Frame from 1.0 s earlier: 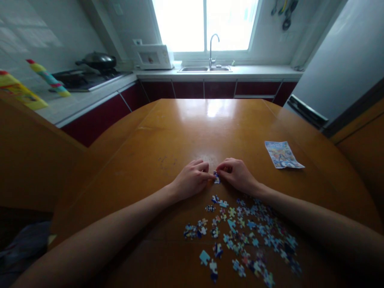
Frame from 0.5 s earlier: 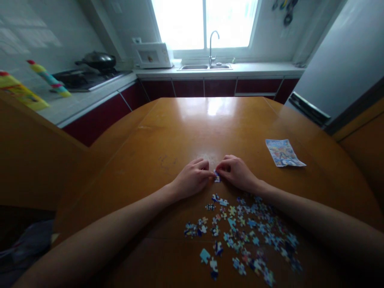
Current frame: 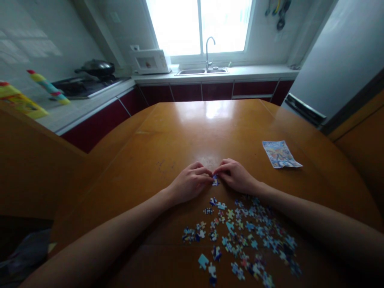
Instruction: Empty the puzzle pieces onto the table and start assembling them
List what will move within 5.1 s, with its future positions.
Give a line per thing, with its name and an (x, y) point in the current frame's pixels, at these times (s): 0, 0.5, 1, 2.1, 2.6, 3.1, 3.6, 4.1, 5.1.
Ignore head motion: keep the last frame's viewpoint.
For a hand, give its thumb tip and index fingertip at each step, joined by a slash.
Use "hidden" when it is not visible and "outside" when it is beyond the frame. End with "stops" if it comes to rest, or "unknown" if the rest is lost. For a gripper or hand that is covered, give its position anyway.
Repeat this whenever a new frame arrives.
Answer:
right hand: (220, 173)/(214, 176) (222, 174)/(216, 179) (222, 174)/(216, 179) (218, 187)/(219, 187) (215, 185)/(218, 187) (216, 183)/(218, 186) (217, 185)/(218, 187) (220, 185)/(218, 187) (221, 183)/(217, 186)

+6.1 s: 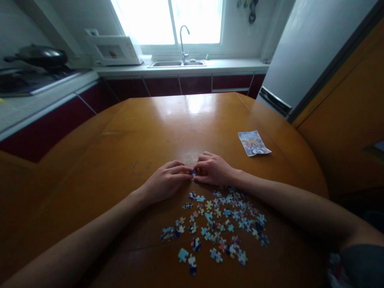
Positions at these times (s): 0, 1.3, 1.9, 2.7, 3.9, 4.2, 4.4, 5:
left hand: (184, 179)/(195, 179) (185, 178)/(194, 179) (184, 179)/(195, 181) (184, 177)/(196, 179) (184, 170)/(190, 164) stops
right hand: (194, 179)/(196, 174) (194, 179)/(196, 174) (195, 179)/(196, 174) (198, 162)/(195, 162) stops

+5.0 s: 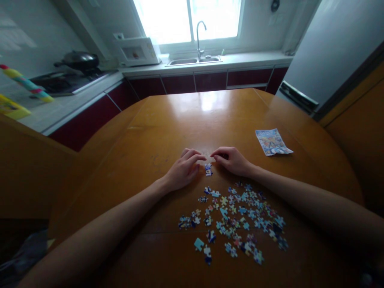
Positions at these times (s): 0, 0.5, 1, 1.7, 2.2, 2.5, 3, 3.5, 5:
blue and white puzzle piece: hidden hidden hidden hidden hidden hidden (221, 159) (208, 153) (206, 162)
left hand: (198, 165)/(206, 161) (199, 164)/(206, 162) (199, 164)/(205, 163) (199, 164)/(204, 163) (199, 165)/(205, 164) (200, 165)/(205, 164) (202, 168)/(206, 170) (199, 173)/(205, 174) (198, 175)/(208, 173)
right hand: (214, 157)/(210, 159) (215, 157)/(211, 159) (215, 157)/(210, 160) (215, 158)/(210, 160) (241, 196)/(245, 198) (240, 198)/(241, 200) (221, 164)/(223, 163) (208, 155)/(208, 152) (212, 149)/(208, 150)

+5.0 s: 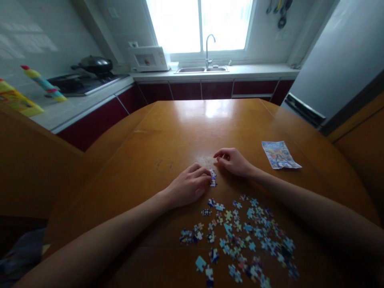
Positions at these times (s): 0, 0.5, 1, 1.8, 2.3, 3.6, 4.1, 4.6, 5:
left hand: (203, 185)/(213, 184) (201, 174)/(210, 172) (202, 177)/(212, 173) (208, 182)/(215, 172) (208, 182)/(215, 172) (204, 179)/(214, 176) (202, 178)/(213, 175) (201, 176)/(213, 175) (200, 177)/(212, 172)

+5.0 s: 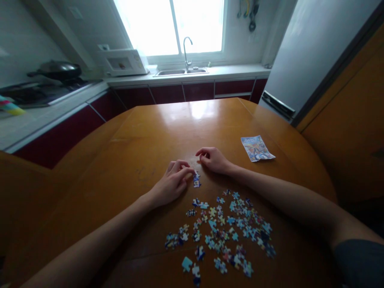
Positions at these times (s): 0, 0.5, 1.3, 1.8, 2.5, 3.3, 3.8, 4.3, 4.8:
pale multicolored puzzle piece: hidden hidden hidden (205, 165) (195, 172) stops
right hand: (201, 157)/(196, 156) (235, 203)/(234, 208) (252, 220)/(252, 230) (208, 166)/(206, 168) (198, 168)/(196, 171) (202, 167)/(197, 171) (202, 167)/(196, 174) (201, 165)/(196, 170) (201, 167)/(196, 173)

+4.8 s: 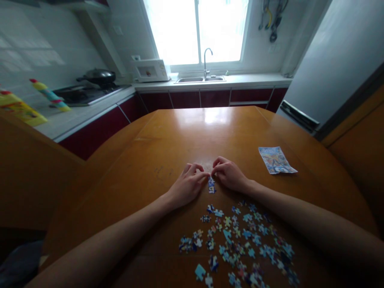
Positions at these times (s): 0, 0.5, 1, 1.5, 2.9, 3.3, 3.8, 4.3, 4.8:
left hand: (198, 181)/(211, 176) (200, 181)/(211, 176) (198, 181)/(210, 175) (197, 176)/(205, 167) (199, 176)/(207, 171) stops
right hand: (217, 173)/(211, 178) (220, 166)/(214, 169) (223, 162)/(217, 163) (224, 162)/(217, 163) (224, 162)/(216, 160) (229, 166)/(223, 167) (246, 184)/(240, 183) (241, 186)/(236, 185) (241, 191)/(235, 191)

